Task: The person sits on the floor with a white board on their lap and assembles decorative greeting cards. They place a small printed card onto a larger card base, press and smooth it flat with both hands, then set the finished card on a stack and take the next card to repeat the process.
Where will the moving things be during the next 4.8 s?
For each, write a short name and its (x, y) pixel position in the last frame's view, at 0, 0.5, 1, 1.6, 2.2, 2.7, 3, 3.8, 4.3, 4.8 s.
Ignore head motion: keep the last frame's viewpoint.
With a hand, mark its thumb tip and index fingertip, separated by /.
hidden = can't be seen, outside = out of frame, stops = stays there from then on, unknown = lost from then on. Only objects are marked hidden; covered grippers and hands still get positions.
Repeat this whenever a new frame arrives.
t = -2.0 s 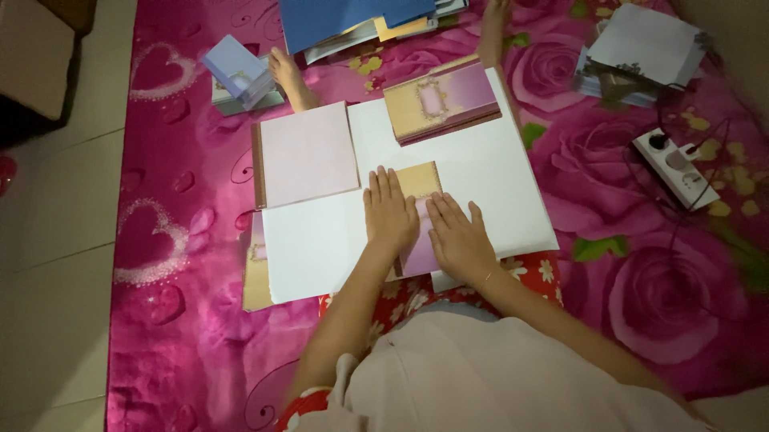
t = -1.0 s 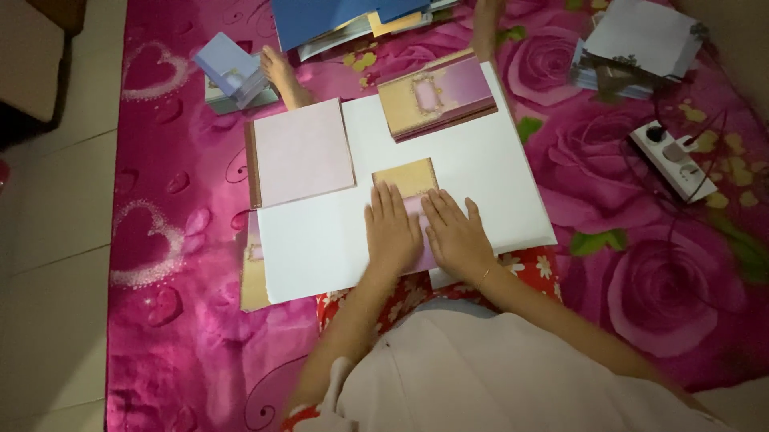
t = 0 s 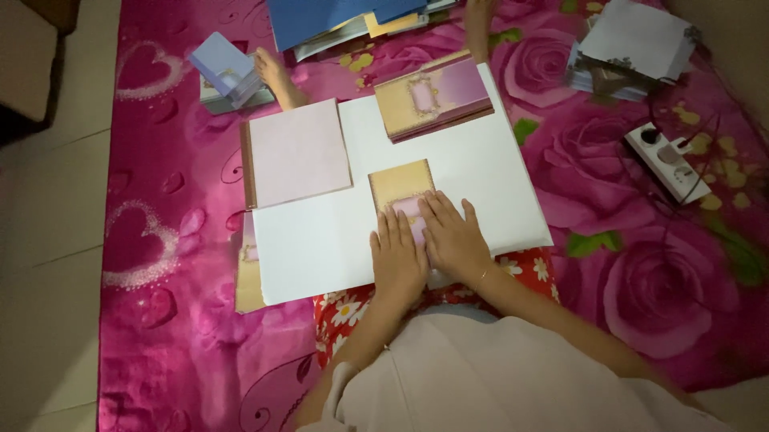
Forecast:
yellow and purple greeting card: (407, 220) (409, 219) (407, 220) (404, 211) (428, 82) (425, 85) (419, 86) (425, 89) stops
yellow and purple greeting card: (296, 154) (296, 154) (296, 154) (296, 154) (296, 154) (296, 154) (296, 154) (305, 155) (405, 210) (412, 215)
left hand: (422, 242)/(400, 214) (421, 241)/(402, 210) (420, 234)/(401, 204) (405, 262)/(402, 242) (414, 120)/(383, 78) (423, 116)/(392, 86) (396, 117)/(346, 85) (312, 179)/(293, 161) (409, 208)/(382, 177) (405, 210)/(391, 181)
right hand: (425, 229)/(420, 202) (425, 230)/(420, 202) (425, 231)/(418, 204) (452, 216)/(475, 184) (476, 89)/(484, 51) (461, 82)/(475, 47) (441, 82)/(455, 52) (357, 150)/(351, 143) (429, 199)/(435, 167) (412, 183)/(413, 158)

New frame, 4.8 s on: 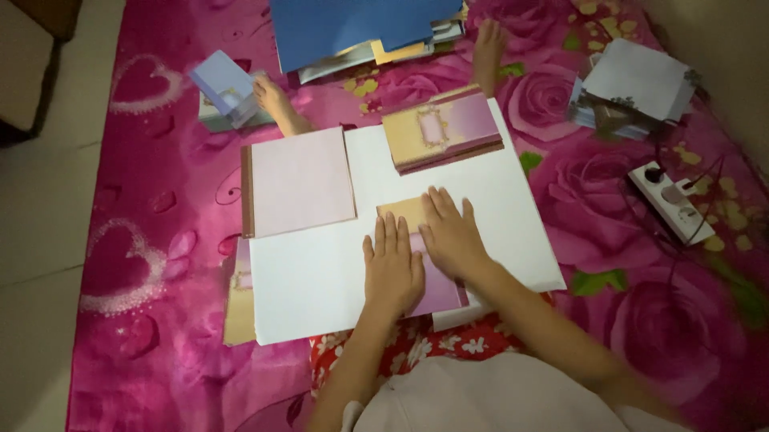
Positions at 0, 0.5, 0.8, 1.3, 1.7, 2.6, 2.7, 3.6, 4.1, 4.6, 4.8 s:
left hand: (416, 254)/(401, 221) (417, 257)/(401, 223) (416, 258)/(394, 233) (410, 274)/(392, 237) stops
right hand: (424, 225)/(425, 198) (432, 271)/(427, 241) (421, 257)/(422, 229) (419, 238)/(418, 211) (423, 247)/(421, 220) (425, 272)/(423, 240) (430, 293)/(430, 257) (422, 233)/(423, 205) (426, 232)/(425, 205) (431, 275)/(427, 243) (421, 248)/(419, 219)

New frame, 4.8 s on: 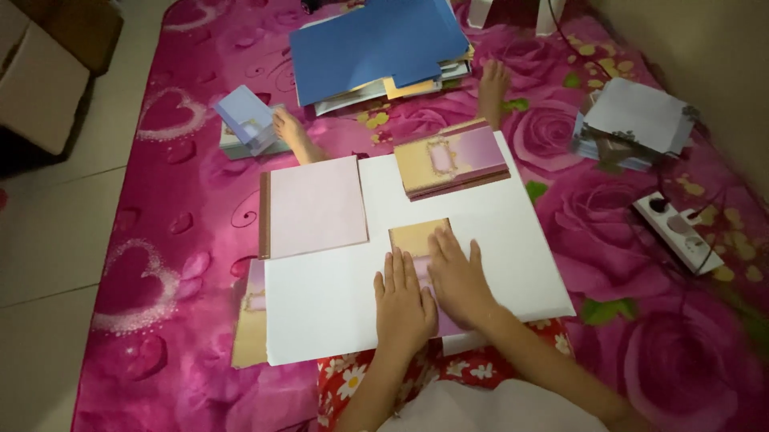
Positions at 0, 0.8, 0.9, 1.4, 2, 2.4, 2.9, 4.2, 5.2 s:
left hand: (425, 291)/(406, 256) (424, 292)/(403, 256) (424, 292)/(403, 256) (422, 291)/(402, 256) (423, 292)/(402, 256) (424, 292)/(405, 257) (424, 295)/(410, 258) (432, 272)/(413, 242) (431, 251)/(407, 222)
right hand: (432, 268)/(430, 240) (441, 309)/(439, 272) (445, 326)/(442, 289) (440, 301)/(441, 263) (441, 306)/(442, 269) (432, 253)/(433, 226) (436, 264)/(439, 232) (443, 284)/(441, 256) (453, 275)/(438, 252)

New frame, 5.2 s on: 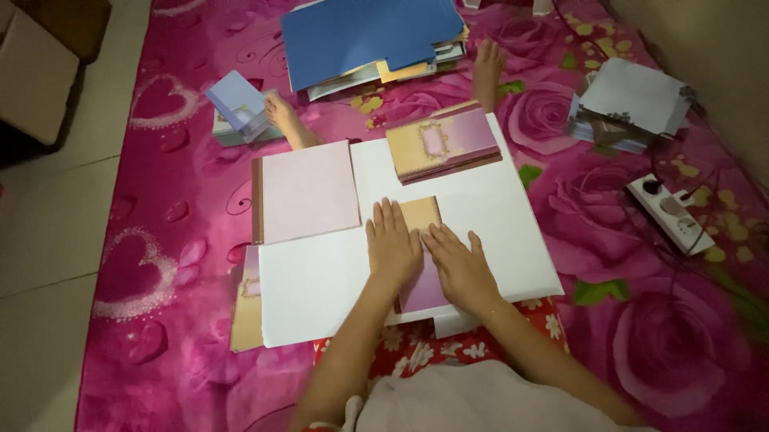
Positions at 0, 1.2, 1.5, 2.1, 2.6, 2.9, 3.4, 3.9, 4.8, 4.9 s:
left hand: (417, 234)/(394, 205) (420, 239)/(394, 211) (428, 274)/(406, 244) (432, 282)/(410, 250) (437, 291)/(417, 258) (418, 240)/(396, 213) (418, 243)/(394, 216) (423, 254)/(400, 225) (438, 284)/(417, 251) (437, 279)/(417, 247)

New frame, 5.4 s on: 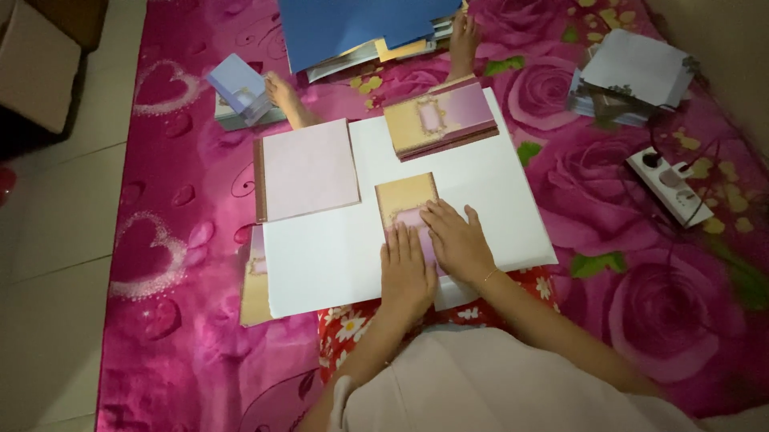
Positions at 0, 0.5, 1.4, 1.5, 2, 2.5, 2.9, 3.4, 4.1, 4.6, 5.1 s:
yellow and purple greeting card: (413, 226) (413, 224) (413, 226) (412, 226) (411, 227) (411, 227) (413, 226) (411, 228) (430, 205) (436, 104) (436, 112)
left hand: (432, 262)/(412, 230) (433, 259)/(415, 226) (411, 208)/(386, 181) (415, 227)/(392, 198) (416, 214)/(389, 186) (414, 211)/(394, 184) (425, 246)/(406, 216) (434, 276)/(414, 234) (449, 230)/(440, 199) (420, 135)/(412, 113) (331, 163)/(289, 147)
right hand: (431, 229)/(421, 213) (432, 228)/(421, 212) (432, 229)/(421, 212) (433, 228)/(421, 212) (431, 229)/(420, 212) (429, 229)/(419, 212) (430, 229)/(421, 211) (428, 229)/(422, 220) (473, 217)/(505, 167) (479, 95)/(483, 68) (444, 126)/(444, 108)

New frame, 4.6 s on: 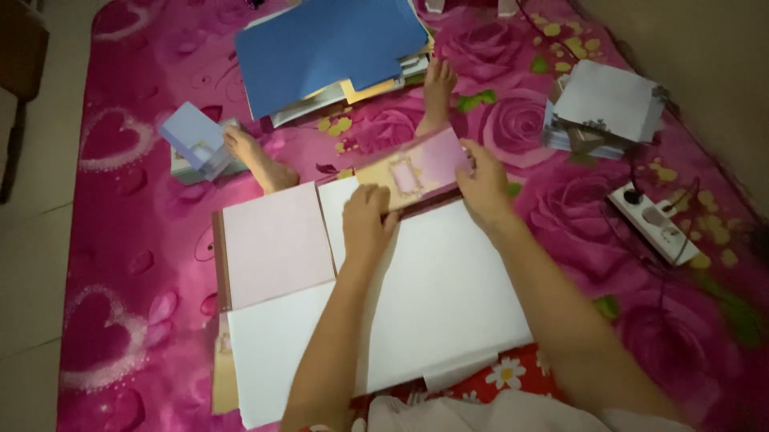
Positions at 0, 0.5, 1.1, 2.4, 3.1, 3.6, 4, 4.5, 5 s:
yellow and purple greeting card: (274, 246) (274, 246) (272, 254) (407, 295) stops
left hand: (398, 213)/(387, 192) (304, 248)/(254, 239) (237, 301)/(206, 300) (411, 319)/(389, 285) (405, 316)/(385, 281) (404, 321)/(385, 285) stops
right hand: (457, 169)/(459, 141) (423, 212)/(421, 194) (389, 276)/(381, 262) (431, 319)/(438, 280) (426, 347)/(420, 312) (415, 322)/(409, 289) (402, 270)/(394, 245) (404, 281)/(395, 253) (410, 299)/(405, 269)

